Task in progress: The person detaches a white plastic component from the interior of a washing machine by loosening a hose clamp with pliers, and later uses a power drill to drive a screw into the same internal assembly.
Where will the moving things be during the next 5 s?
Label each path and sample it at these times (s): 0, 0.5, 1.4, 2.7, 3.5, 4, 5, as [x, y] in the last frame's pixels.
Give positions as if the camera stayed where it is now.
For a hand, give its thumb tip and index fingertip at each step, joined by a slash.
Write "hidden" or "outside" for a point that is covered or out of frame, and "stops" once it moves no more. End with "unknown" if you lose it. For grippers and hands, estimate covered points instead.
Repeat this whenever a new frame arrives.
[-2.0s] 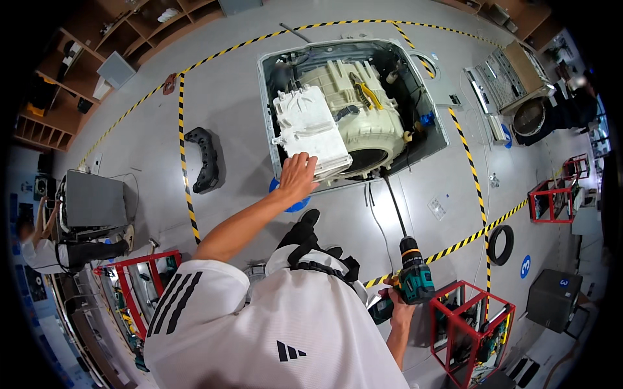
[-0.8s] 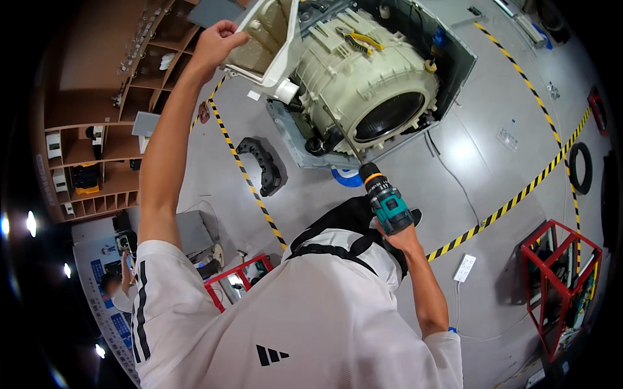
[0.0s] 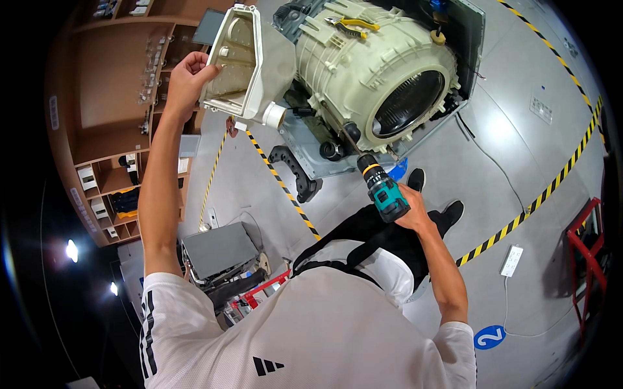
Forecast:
white plastic detergent dispenser housing: [247, 66] [254, 70] [254, 72] [256, 75] [257, 80] [257, 82] [261, 76]
right hand: [387, 205]/[390, 192] [389, 202]/[393, 188] [388, 204]/[391, 187] [379, 208]/[382, 194] [371, 209]/[371, 198] [374, 208]/[374, 198] [379, 210]/[381, 205]

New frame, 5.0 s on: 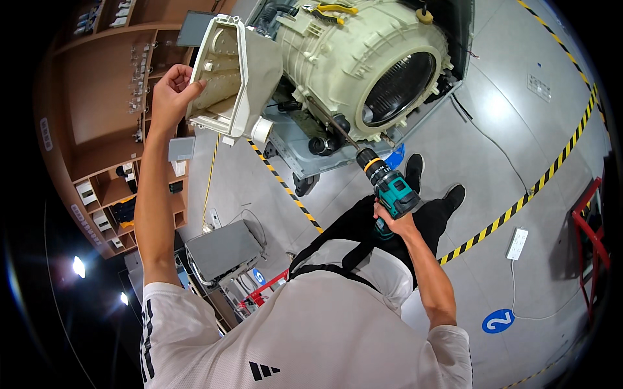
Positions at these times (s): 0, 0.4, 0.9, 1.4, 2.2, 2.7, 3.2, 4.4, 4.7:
white plastic detergent dispenser housing: [236, 78] [237, 76] [241, 78] [244, 81] [259, 35] [314, 29] [315, 45] [304, 54] [303, 53]
teal cordless drill with long bit: [392, 191] [395, 194] [396, 197] [399, 201] [463, 218] [481, 232] [492, 198] [406, 51] [410, 42]
right hand: [376, 206]/[377, 200] [379, 209]/[380, 203] [379, 213]/[381, 205] [382, 219]/[382, 209] [429, 221]/[435, 204] [448, 233]/[458, 217] [448, 190]/[461, 165] [375, 75]/[373, 55] [377, 69]/[374, 49]

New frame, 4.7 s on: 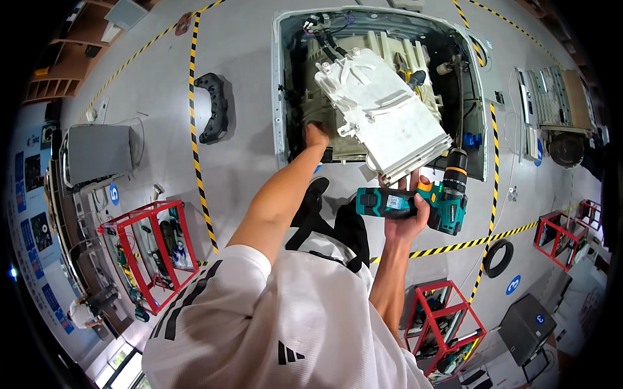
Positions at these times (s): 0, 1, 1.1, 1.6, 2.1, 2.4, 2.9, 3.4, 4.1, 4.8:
white plastic detergent dispenser housing: [384, 115] [380, 115] [378, 116] [354, 121] [339, 116] [339, 116] [339, 116] [339, 116] hidden hidden
teal cordless drill with long bit: [444, 207] [440, 204] [438, 205] [434, 229] [440, 277] [440, 302] [408, 324] [421, 318] [473, 288] [479, 289]
small metal screw: hidden [329, 123] [330, 128] [333, 142] [337, 158] [411, 218] [453, 245] [511, 227] [541, 218] [551, 228]
left hand: [325, 122]/[321, 126] [333, 128]/[335, 134] [333, 135]/[336, 138] [314, 139]/[316, 140] [335, 168]/[334, 164] [408, 225]/[407, 218] [450, 250]/[450, 245] [512, 230]/[508, 228] [540, 221]/[539, 217] [552, 229]/[550, 228]
right hand: [418, 197]/[423, 176] [416, 197]/[418, 179] [415, 199]/[417, 181] [409, 221]/[414, 206] [421, 269]/[427, 255] [424, 300]/[431, 290] [399, 322]/[401, 318] [412, 319]/[411, 319] [471, 286]/[468, 287] [479, 282]/[478, 283]

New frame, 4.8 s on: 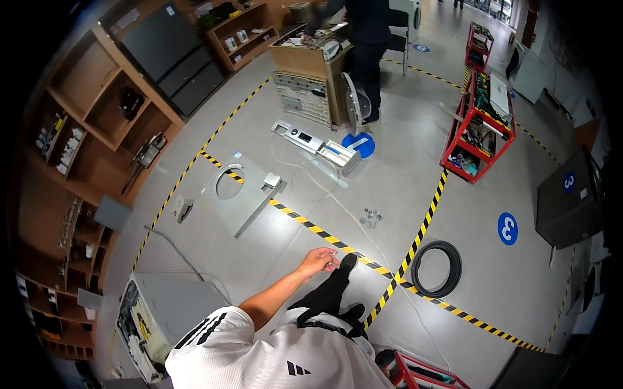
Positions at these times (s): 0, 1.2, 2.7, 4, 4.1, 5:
teal cordless drill with long bit: [386, 360] hidden [383, 336] [386, 357] [381, 361] outside
left hand: [332, 257]/[336, 253] [360, 233]/[358, 231] [342, 234]/[338, 238] [395, 362]/[400, 362] [391, 367]/[393, 371] outside
right hand: [374, 357]/[374, 359] [330, 380]/[333, 387] [369, 338]/[371, 340] [363, 368]/[379, 380] [351, 373]/[363, 386] outside

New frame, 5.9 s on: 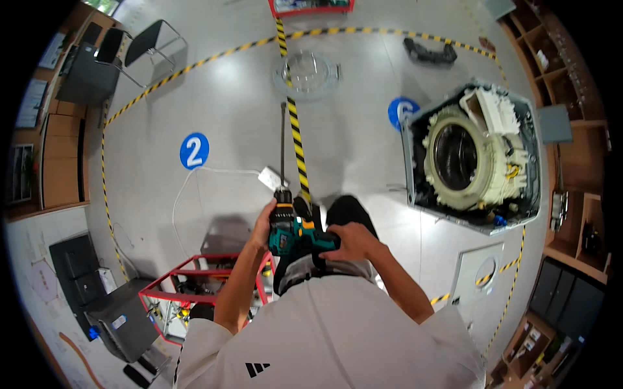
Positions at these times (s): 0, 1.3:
teal cordless drill with long bit: [287, 233] [345, 71]
left hand: [271, 198]/[292, 201] [337, 48]/[350, 60]
right hand: [325, 256]/[331, 234] [379, 86]/[381, 85]

